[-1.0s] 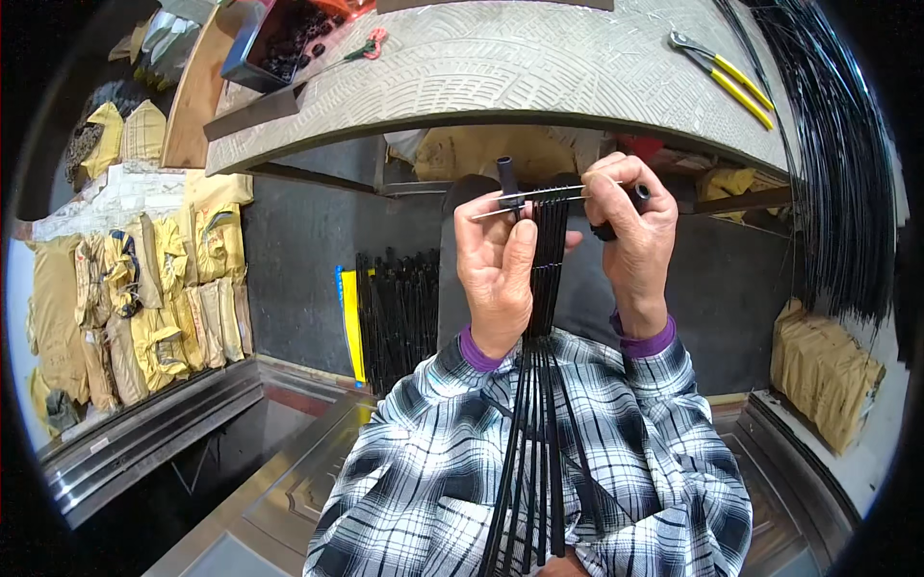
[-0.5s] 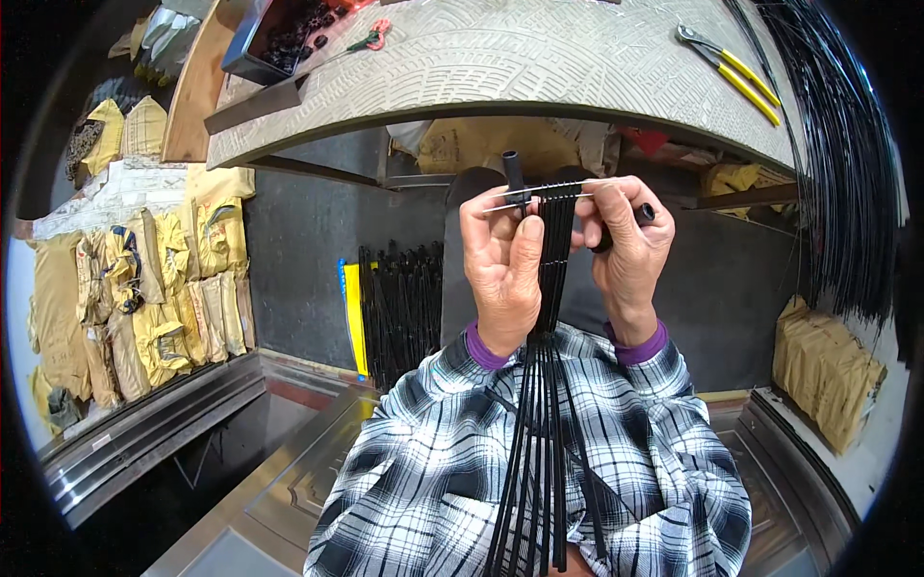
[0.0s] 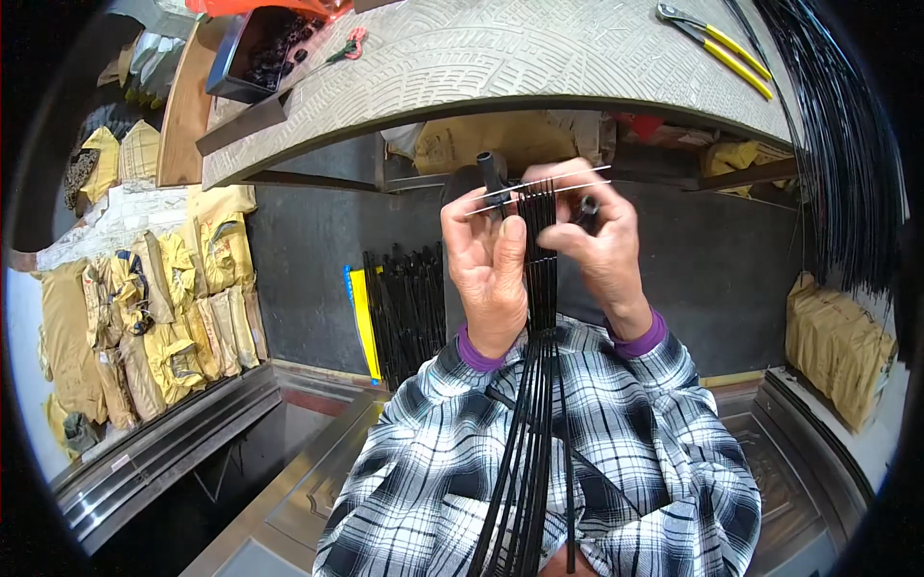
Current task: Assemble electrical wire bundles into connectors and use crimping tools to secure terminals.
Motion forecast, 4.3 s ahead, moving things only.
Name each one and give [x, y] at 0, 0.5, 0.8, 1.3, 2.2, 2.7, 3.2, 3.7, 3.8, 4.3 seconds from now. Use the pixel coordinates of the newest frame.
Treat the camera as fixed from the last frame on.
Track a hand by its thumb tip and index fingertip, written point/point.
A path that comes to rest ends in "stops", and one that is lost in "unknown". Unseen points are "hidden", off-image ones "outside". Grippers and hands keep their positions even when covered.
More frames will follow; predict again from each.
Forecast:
bundle of black ribs threaded on wires: [541, 329] [548, 332] [550, 335] [558, 332] [543, 334] [536, 336] [528, 334] [527, 338] stops
narrow black plastic hub tube: [494, 182] [492, 190] [495, 188] [484, 189] [482, 196] [496, 185] [546, 164] [531, 169] stops
black plastic connector sleeve: [588, 215] [587, 237] [575, 247] [574, 232] [570, 238] [568, 223] [538, 107] [526, 113] [524, 114] [520, 125]
left hand: [522, 220]/[496, 190] [507, 223]/[487, 204] [496, 218]/[497, 189] [489, 219]/[489, 193] [485, 228]/[487, 196] [498, 219]/[504, 189] [535, 200]/[538, 170] [532, 198]/[526, 166] stops
right hand: [543, 222]/[541, 195] [528, 233]/[526, 224] [520, 232]/[523, 216] [517, 236]/[514, 216] [522, 239]/[519, 230] [515, 230]/[510, 218] [530, 106]/[510, 90] [503, 129]/[510, 98] [501, 131]/[510, 99] [530, 138]/[489, 84]

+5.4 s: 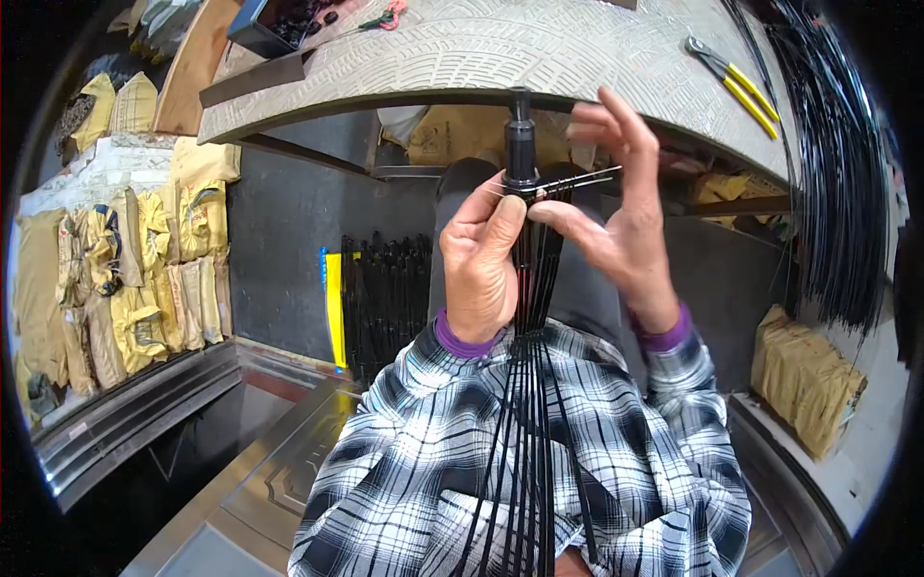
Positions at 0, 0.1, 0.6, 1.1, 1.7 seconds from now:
bundle of black ribs threaded on wires: [527, 332] [531, 336] [546, 335] [545, 335] [540, 234]
narrow black plastic hub tube: [520, 182] [501, 189] [463, 200] [461, 207] [531, 146]
black plastic connector sleeve: [520, 134] [494, 139] [441, 148] [437, 151] [536, 88]
left hand: [508, 202]/[513, 169] [489, 205]/[503, 171] [446, 215]/[478, 180] [448, 224]/[475, 180] [431, 316]/[451, 180]
right hand: [539, 201]/[606, 81] [513, 210]/[568, 136] [493, 227]/[494, 223] [492, 231]/[485, 220] [530, 180]/[525, 174]

